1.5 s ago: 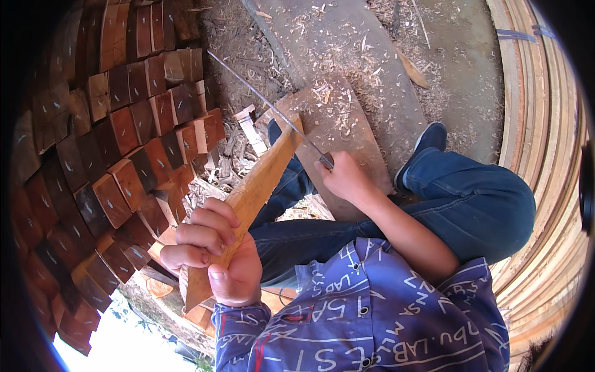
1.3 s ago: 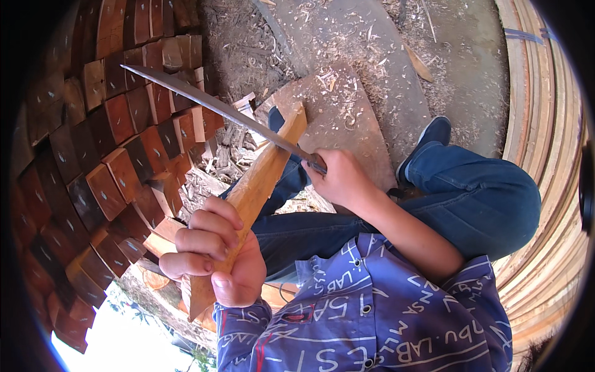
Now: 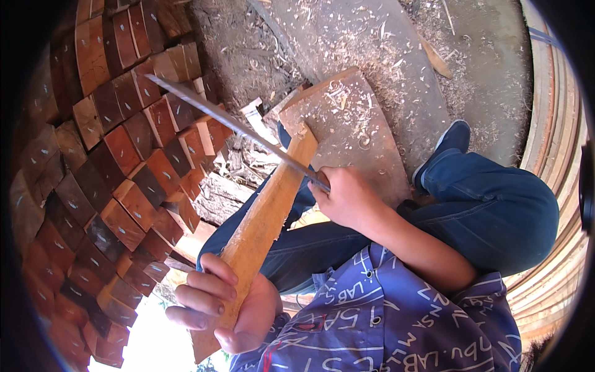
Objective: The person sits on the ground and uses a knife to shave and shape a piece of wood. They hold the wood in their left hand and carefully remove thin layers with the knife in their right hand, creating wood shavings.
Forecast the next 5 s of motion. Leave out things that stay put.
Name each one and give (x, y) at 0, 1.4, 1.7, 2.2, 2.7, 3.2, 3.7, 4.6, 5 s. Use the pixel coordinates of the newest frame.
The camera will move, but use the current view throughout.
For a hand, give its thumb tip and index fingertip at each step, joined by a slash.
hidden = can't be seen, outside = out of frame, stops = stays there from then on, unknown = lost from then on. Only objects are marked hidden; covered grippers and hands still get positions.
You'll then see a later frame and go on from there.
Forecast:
long steel knife with dark handle: (242, 128) (217, 185) (230, 179) (247, 164) (276, 131) (236, 166) (244, 171) (258, 149) (253, 163)
tapered yellowish piece of wood: (258, 228) (250, 266) (246, 276) (244, 291) (249, 293) (249, 286) (251, 285) (258, 279) (257, 278)
left hand: (220, 336)/(204, 317) (228, 313)/(228, 306) (233, 305)/(235, 302) (243, 306)/(240, 303) (244, 307)/(240, 307) (239, 318)/(238, 313) (245, 325)/(241, 319) (246, 324)/(244, 320) (241, 322)/(238, 318)
right hand: (318, 184)/(325, 183) (311, 206)/(320, 200) (315, 208)/(323, 200) (325, 204)/(335, 199) (346, 180)/(355, 178) (321, 203)/(333, 201) (326, 211)/(333, 203) (338, 192)/(347, 187) (331, 202)/(338, 195)

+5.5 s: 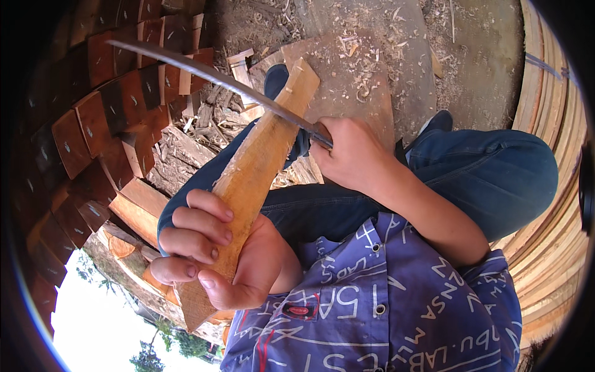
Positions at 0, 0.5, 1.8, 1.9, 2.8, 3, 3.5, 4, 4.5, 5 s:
long steel knife with dark handle: (231, 84) (220, 98) (227, 84) (264, 60) (280, 58) (246, 75) (226, 85) (263, 61) (292, 46) (229, 77)
tapered yellowish piece of wood: (249, 177) (245, 172) (234, 164) (231, 158) (243, 148) (241, 156) (238, 157) (231, 153) (236, 149) (249, 152)
left hand: (201, 276)/(198, 270) (191, 278)/(188, 268) (175, 265)/(178, 257) (169, 260)/(173, 254) (171, 260)/(176, 253) (174, 263)/(174, 258) (170, 260)/(169, 255) (161, 248)/(164, 245) (168, 255)/(166, 251) (216, 294)/(189, 268)
right hand: (319, 140)/(328, 139) (323, 143)/(329, 137) (325, 135)/(330, 132) (334, 122)/(339, 122) (343, 114)/(348, 116) (331, 126)/(337, 127) (327, 124)/(332, 122) (337, 115)/(342, 112) (348, 104)/(353, 106) (330, 141)/(338, 137)

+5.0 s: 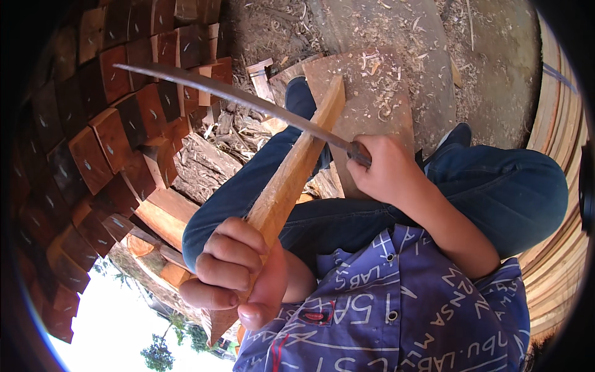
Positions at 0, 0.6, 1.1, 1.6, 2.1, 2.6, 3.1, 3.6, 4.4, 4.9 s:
long steel knife with dark handle: (251, 100) (304, 69) (272, 94) (241, 110) (257, 84) (286, 71) (247, 103) (273, 82) (283, 82) (269, 90)
tapered yellowish piece of wood: (278, 197) (296, 198) (290, 200) (294, 200) (291, 195) (303, 186) (289, 188) (285, 183) (286, 188) (288, 189)
left hand: (253, 321)/(228, 297) (269, 318)/(239, 297) (266, 326)/(239, 302) (276, 328)/(246, 307) (270, 326)/(236, 302) (276, 326)/(239, 302) (253, 320)/(225, 297) (247, 318)/(220, 292) (251, 321)/(220, 297) (251, 320)/(222, 297)
right hand: (352, 166)/(359, 161) (365, 142)/(369, 142) (355, 155)/(361, 153) (349, 159)/(354, 155) (350, 152)/(354, 148) (358, 141)/(363, 143) (348, 155)/(353, 151) (352, 149)/(358, 147) (357, 143)/(360, 141) (352, 147)/(356, 145)

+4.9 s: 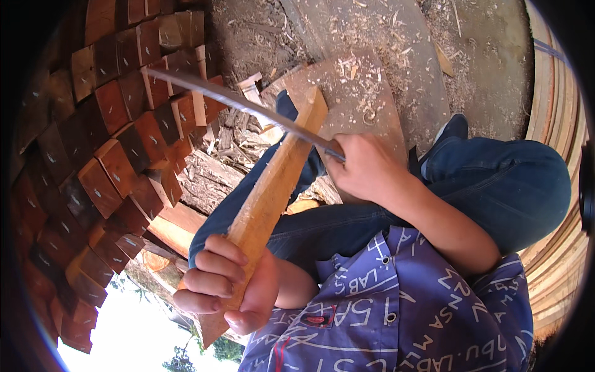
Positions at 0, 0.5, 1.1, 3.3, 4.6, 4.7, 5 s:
long steel knife with dark handle: (251, 108) (235, 117) (288, 83) (227, 132) (243, 115) (258, 99) (233, 126)
tapered yellowish piece of wood: (262, 206) (258, 208) (260, 211) (236, 216) (257, 223) (256, 224) (266, 227)
left hand: (231, 321)/(211, 301) (227, 313)/(217, 298) (233, 311)/(220, 299) (189, 275)/(192, 271) (235, 309)/(221, 298) (236, 311)/(221, 299) (266, 326)/(252, 304)
right hand: (337, 154)/(342, 151) (338, 151)/(344, 147) (358, 136)/(363, 134) (309, 165)/(333, 166) (323, 148)/(349, 153) (327, 139)/(352, 146) (319, 171)/(352, 174)

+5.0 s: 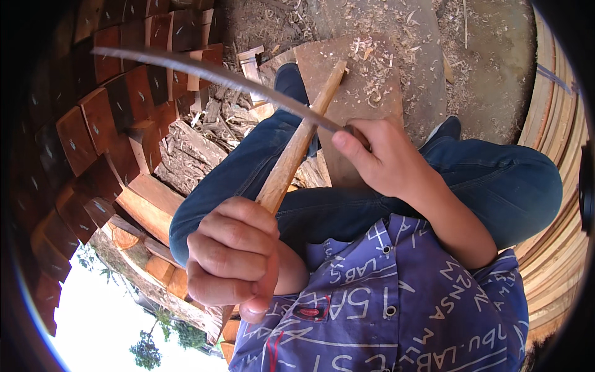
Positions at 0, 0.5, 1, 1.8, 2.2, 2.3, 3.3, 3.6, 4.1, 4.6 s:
long steel knife with dark handle: (240, 83) (264, 74) (258, 82) (264, 71) (253, 69) (295, 45) (272, 68) (308, 40) (295, 22) outside
tapered yellowish piece of wood: (277, 186) (284, 188) (291, 187) (290, 179) (285, 173) (281, 172) (276, 163) (285, 144) (296, 95) (329, 34)
left hand: (271, 315)/(249, 286) (268, 318)/(264, 295) (271, 319)/(270, 291) (261, 319)/(258, 282) (241, 321)/(240, 285) (237, 314)/(236, 279) (224, 310)/(227, 280) (227, 303)/(233, 282) (200, 264)/(193, 255) (87, 264)/(165, 38)
right hand: (329, 140)/(357, 153) (343, 132)/(359, 150) (346, 131)/(364, 143) (346, 119)/(362, 133) (340, 119)/(355, 136) (353, 93)/(369, 116) (349, 113)/(369, 128) (363, 99)/(381, 117) (367, 98)/(385, 119) (370, 77)/(378, 104)

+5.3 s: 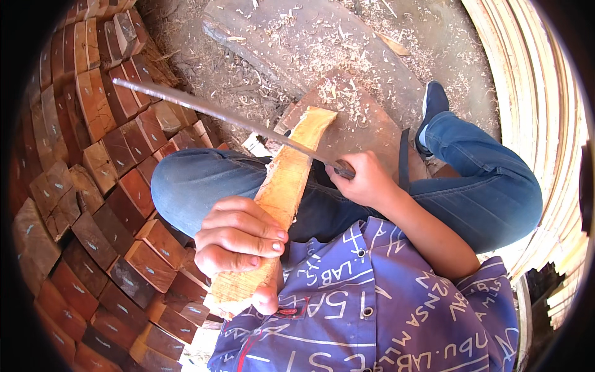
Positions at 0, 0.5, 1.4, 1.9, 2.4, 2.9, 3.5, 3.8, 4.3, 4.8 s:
long steel knife with dark handle: (240, 121) (241, 131) (303, 104) (309, 93) (234, 119) (225, 130) (269, 109) (274, 106) (279, 103) (248, 115)
tapered yellowish piece of wood: (277, 200) (286, 200) (298, 195) (295, 200) (295, 200) (303, 200) (303, 199) (312, 203) (316, 206) (294, 206)
left hand: (282, 305)/(251, 259) (282, 304)/(258, 267) (293, 309)/(262, 263) (285, 306)/(261, 266) (259, 303)/(244, 260) (277, 302)/(253, 262) (281, 309)/(255, 261) (307, 315)/(273, 266) (311, 324)/(289, 268) (276, 320)/(253, 261)
right hand: (335, 172)/(340, 172) (335, 172)/(339, 171) (348, 150)/(351, 149) (346, 152)/(351, 155) (322, 174)/(324, 171) (325, 179)/(323, 173) (339, 170)/(340, 166) (343, 160)/(346, 158) (345, 162)/(347, 158) (334, 167)/(334, 160)

